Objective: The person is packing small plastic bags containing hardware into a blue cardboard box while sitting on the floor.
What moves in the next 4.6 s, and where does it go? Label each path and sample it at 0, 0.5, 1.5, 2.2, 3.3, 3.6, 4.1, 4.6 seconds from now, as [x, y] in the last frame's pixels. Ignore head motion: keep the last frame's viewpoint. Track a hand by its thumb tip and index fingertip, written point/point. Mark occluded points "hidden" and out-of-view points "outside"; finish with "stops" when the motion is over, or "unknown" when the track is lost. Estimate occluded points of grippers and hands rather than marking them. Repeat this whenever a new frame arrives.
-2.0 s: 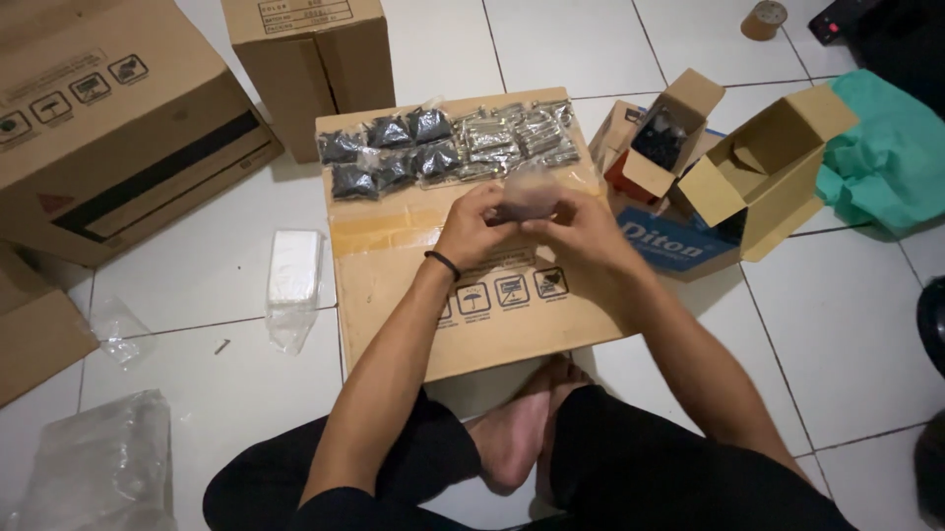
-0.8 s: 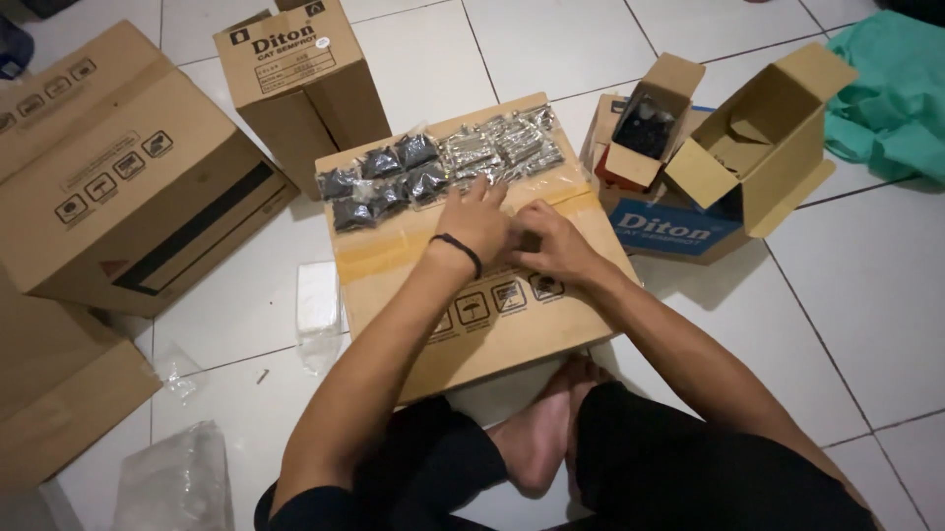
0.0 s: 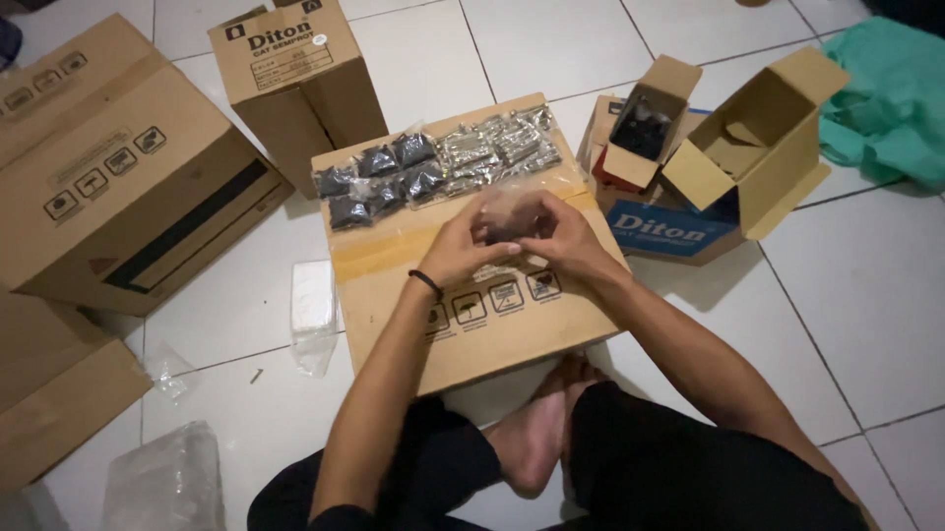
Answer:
clear plastic bag of black screws: [512, 214] [501, 226] stops
left hand: [527, 251]/[503, 188] [508, 256]/[511, 207] [515, 262]/[512, 206] [506, 258]/[514, 212] [505, 254]/[517, 214] [507, 256]/[518, 213] stops
right hand: [505, 246]/[512, 216] [646, 131]/[646, 116] [631, 150]/[638, 117] [644, 142]/[633, 124] [618, 115]/[616, 105] [522, 168]/[516, 164] [506, 208]/[500, 204] [666, 122]/[698, 134]

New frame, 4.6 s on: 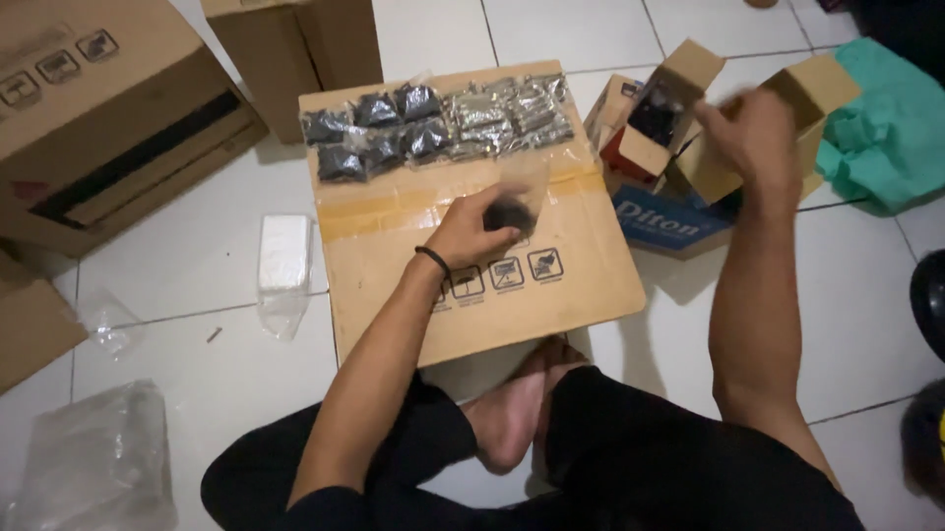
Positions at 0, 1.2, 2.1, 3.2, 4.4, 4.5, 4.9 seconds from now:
right hand: [692, 110]/[720, 127] [706, 111]/[701, 102] [645, 130]/[638, 105] [658, 134]/[642, 119] [653, 117]/[648, 108] [659, 118]/[650, 105] [640, 92]/[642, 84]

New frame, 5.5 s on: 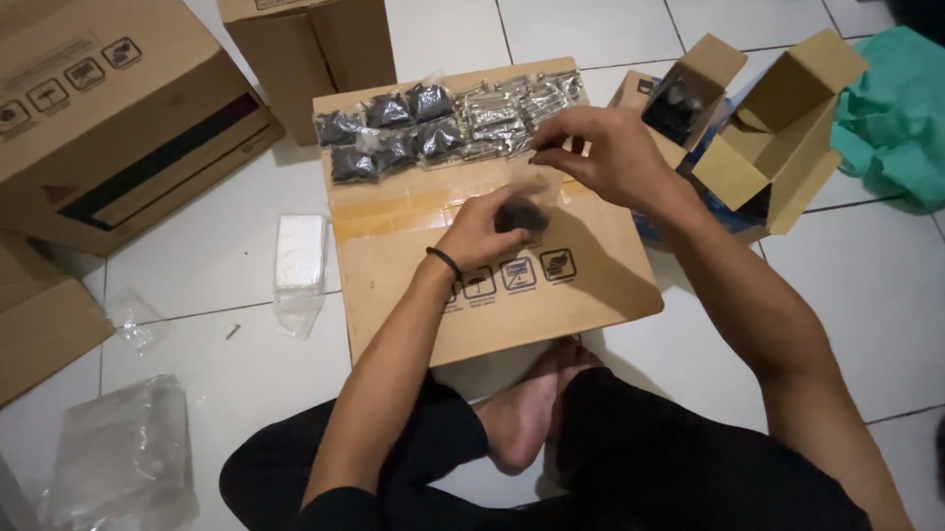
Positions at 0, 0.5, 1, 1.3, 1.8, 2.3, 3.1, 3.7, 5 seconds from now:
clear plastic bag of black screws: [523, 208] [524, 208] [527, 205] [527, 207] [527, 205] [523, 207] [526, 188] stops
left hand: [536, 237]/[544, 179] [533, 237]/[540, 183] [527, 234]/[539, 186] [533, 236]/[540, 187] [532, 235]/[540, 187] [533, 234]/[537, 194] [525, 214]/[518, 170] [527, 217]/[522, 189] [534, 221]/[531, 194]
right hand: [536, 159]/[531, 143] [548, 165]/[536, 153] [550, 174]/[544, 164] [548, 169]/[547, 161] [549, 172]/[540, 163] [541, 182]/[521, 173] [529, 220]/[532, 201] [533, 229]/[537, 199] [545, 224]/[552, 174]

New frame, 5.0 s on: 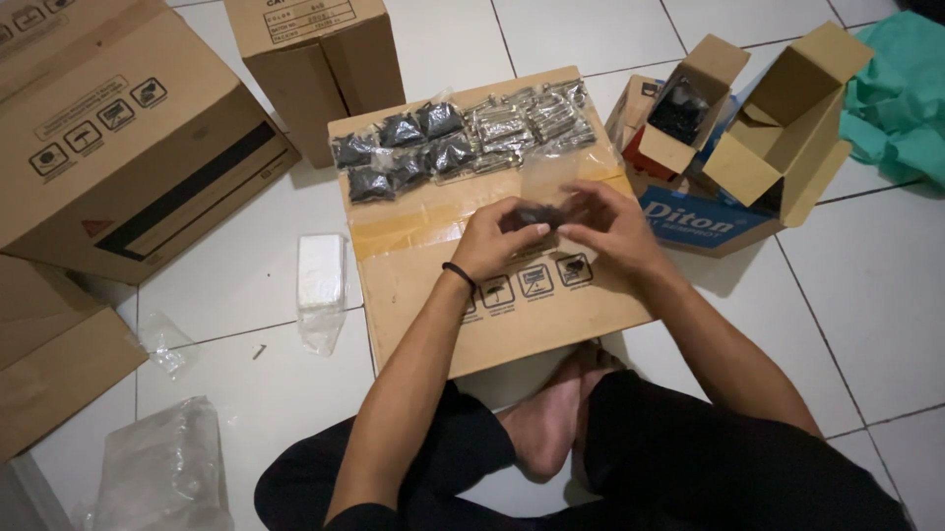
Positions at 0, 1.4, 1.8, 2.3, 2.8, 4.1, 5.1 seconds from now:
right hand: [559, 234]/[563, 185] [673, 125]/[658, 99] [665, 130]/[656, 105] [673, 122]/[660, 104] [678, 119]/[663, 113] [684, 121]/[671, 119] [558, 131]/[552, 120]

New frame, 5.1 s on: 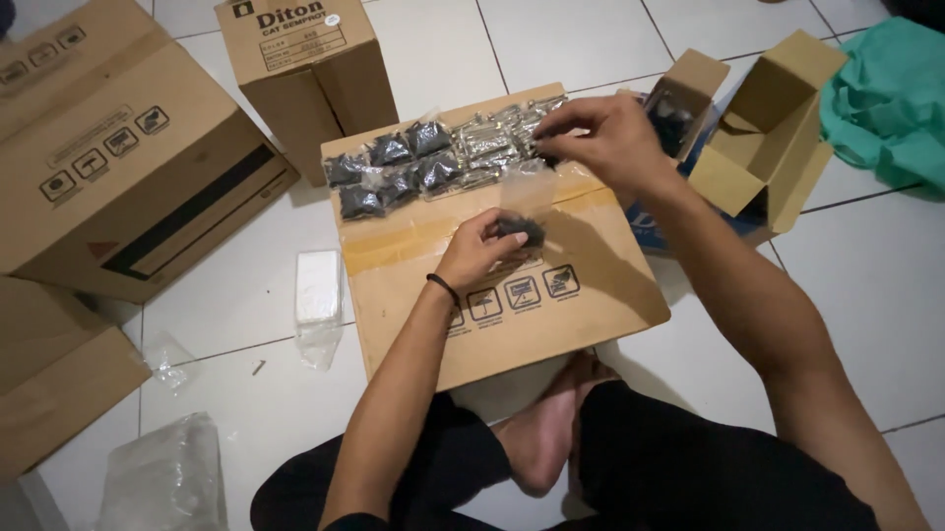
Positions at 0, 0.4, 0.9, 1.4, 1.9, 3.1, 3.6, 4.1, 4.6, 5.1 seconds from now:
clear plastic bag of black screws: [521, 215] [519, 225] [522, 223] [524, 223] [524, 223] [500, 198] [507, 208] [511, 212] [518, 221] [518, 219]
pinch of black screws: [543, 150] [534, 174] [535, 179] hidden hidden hidden hidden hidden hidden hidden
left hand: [524, 237]/[522, 224] [528, 236]/[524, 214] [531, 238]/[526, 214] [531, 239]/[526, 216] [527, 237]/[521, 213] [515, 225]/[502, 197] [523, 234]/[515, 206] [523, 236]/[519, 215] [519, 233]/[510, 208] [523, 243]/[513, 207]
right hand: [537, 145]/[532, 134] [534, 177]/[520, 158] [539, 176]/[520, 161] [539, 183]/[525, 171] [537, 185]/[525, 177] [532, 196]/[532, 185] [525, 200]/[528, 188] [583, 127]/[581, 120] [644, 148]/[652, 133] [652, 151]/[657, 138]

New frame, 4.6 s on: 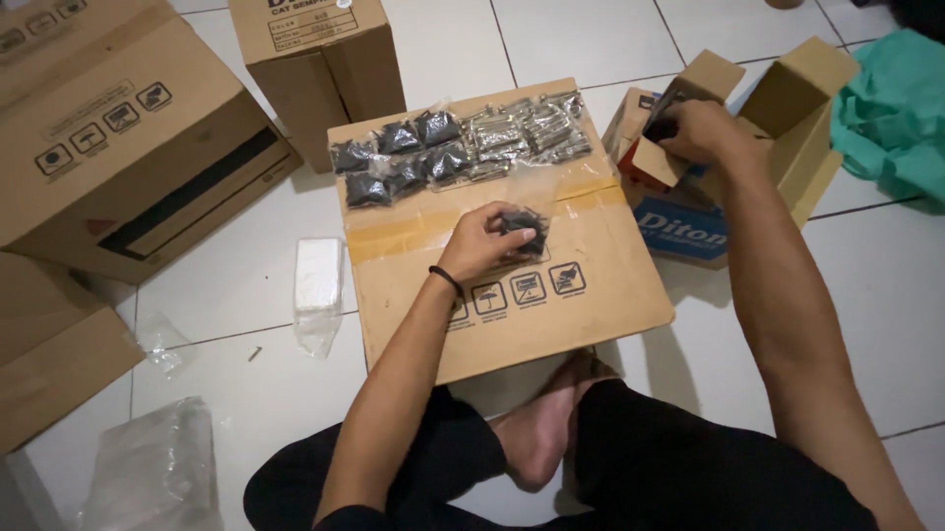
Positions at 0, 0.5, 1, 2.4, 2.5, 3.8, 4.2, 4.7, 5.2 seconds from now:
pinch of black screws: hidden hidden hidden hidden hidden hidden [678, 119] [672, 113] [582, 120]
right hand: [654, 149]/[662, 134] [662, 152]/[667, 139] [671, 148]/[663, 139] [661, 157]/[658, 145] [663, 156]/[661, 142] [662, 151]/[654, 145] [670, 132]/[667, 124] [666, 107]/[668, 102] [584, 121]/[584, 114]

